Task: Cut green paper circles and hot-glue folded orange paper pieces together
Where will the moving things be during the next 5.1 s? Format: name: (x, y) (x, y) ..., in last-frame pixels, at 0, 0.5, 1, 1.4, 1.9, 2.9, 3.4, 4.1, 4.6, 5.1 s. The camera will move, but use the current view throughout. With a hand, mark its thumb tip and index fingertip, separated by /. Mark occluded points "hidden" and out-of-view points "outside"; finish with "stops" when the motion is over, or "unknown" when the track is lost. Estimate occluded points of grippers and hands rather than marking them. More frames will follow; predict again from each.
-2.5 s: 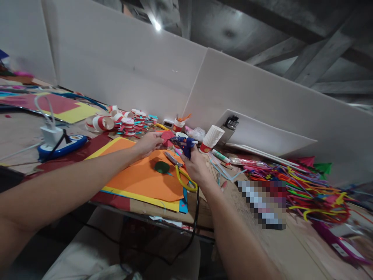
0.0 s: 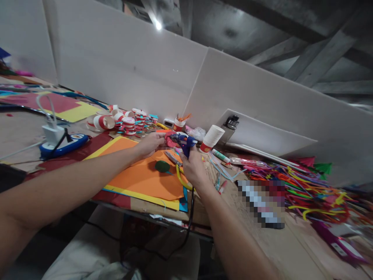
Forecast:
red paper circle: (170, 139) (171, 139) (168, 135) (170, 141) (169, 135) (167, 134) (166, 137) (164, 134) (165, 136) (172, 142)
green paper circle: (162, 166) (162, 166) (162, 166) (162, 166) (162, 166) (162, 166) (162, 166) (162, 166) (162, 166) (179, 147)
blue hot glue gun: (187, 142) (192, 141) (187, 143) (189, 143) (189, 142) (194, 142) (202, 153) (212, 168) stops
left hand: (171, 142)/(176, 138) (170, 143)/(175, 137) (168, 139)/(173, 133) (172, 145)/(176, 140) (168, 140)/(173, 134) (164, 139)/(169, 132) (163, 141)/(169, 135) (160, 138)/(165, 132) (163, 139)/(167, 135) (176, 149)/(181, 143)
right hand: (181, 152)/(182, 141) (187, 150)/(189, 142) (182, 153)/(182, 144) (183, 151)/(183, 142) (185, 151)/(186, 143) (186, 150)/(187, 147) unknown

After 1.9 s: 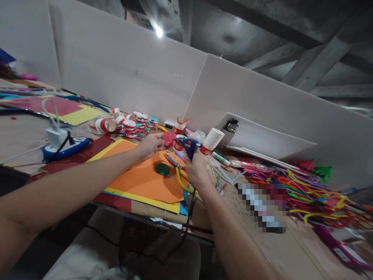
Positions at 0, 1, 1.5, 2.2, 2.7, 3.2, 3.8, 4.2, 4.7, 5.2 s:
green paper circle: (163, 170) (163, 170) (163, 170) (163, 170) (163, 169) (179, 150) (179, 150) (179, 150) (178, 149) (178, 153)
blue hot glue gun: (189, 145) (194, 145) (202, 156) (212, 172) stops
left hand: (169, 143)/(174, 137) (165, 142)/(169, 135) (164, 144)/(169, 138) (161, 141)/(165, 135) (163, 142)/(168, 138) (176, 152)/(181, 146) (177, 153)/(184, 147) (179, 152)/(183, 148) (181, 154)/(182, 153) (183, 160)/(181, 157)

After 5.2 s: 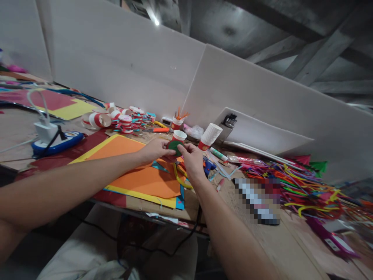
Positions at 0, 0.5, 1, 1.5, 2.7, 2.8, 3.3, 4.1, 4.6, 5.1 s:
green paper circle: (175, 148) (176, 149) (175, 151) (174, 153) (172, 148) (171, 147) (171, 146) (171, 151) (164, 141) (162, 137)
left hand: (179, 155)/(178, 152) (181, 156)/(179, 154) (178, 157)/(177, 156) (177, 158)/(175, 157) (176, 149)/(173, 150) (176, 149)/(171, 149) (177, 147)/(179, 145) (177, 147)/(179, 148) (169, 135)/(171, 136) (166, 138)/(167, 134)
right hand: (179, 145)/(178, 148) (176, 146)/(178, 150) (176, 148)/(178, 150) (175, 149)/(179, 152) (174, 147)/(174, 150) (174, 146)/(174, 151) (176, 145)/(176, 151) (174, 149)/(177, 156) (185, 155)/(187, 156) (180, 173)/(182, 164)

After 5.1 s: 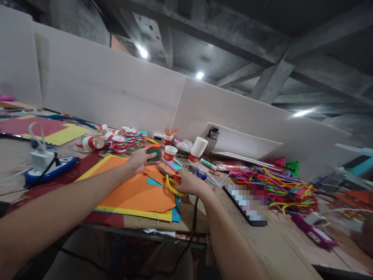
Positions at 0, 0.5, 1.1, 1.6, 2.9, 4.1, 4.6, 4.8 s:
yellow-handled scissors: (170, 181) (178, 166) (170, 167) (171, 171) (170, 172) hidden (171, 172) (171, 172)
left hand: (158, 154)/(159, 151) (154, 147)/(155, 145) (158, 149)/(158, 146) (159, 150)/(159, 147) (159, 150)/(158, 149) (160, 153)/(161, 151) stops
right hand: (173, 187)/(175, 177) (174, 172)/(175, 156) (163, 169)/(167, 157) (164, 169)/(165, 165) (163, 169)/(163, 165) unknown

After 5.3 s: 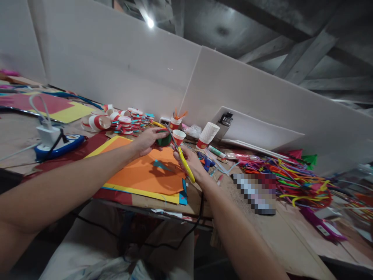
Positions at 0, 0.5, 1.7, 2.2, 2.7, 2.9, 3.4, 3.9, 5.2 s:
left hand: (170, 134)/(171, 133) (172, 137)/(172, 137) (171, 138)/(172, 138) (171, 140)/(171, 140) (172, 139)/(171, 140) (172, 140)/(171, 140) (170, 141)/(170, 141) (171, 136)/(170, 137) (172, 136)/(171, 136)

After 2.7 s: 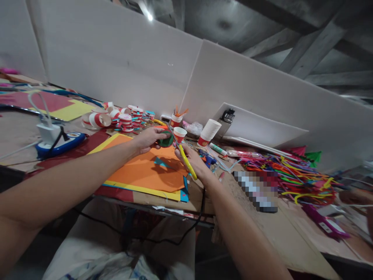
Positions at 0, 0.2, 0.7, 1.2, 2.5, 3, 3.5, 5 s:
right hand: (173, 151)/(173, 149) (174, 152)/(173, 150) (174, 152)/(174, 153) (174, 152)/(174, 152) (174, 151)/(175, 154) (174, 152)/(173, 151) (174, 153)/(177, 156) (174, 152)/(176, 152)

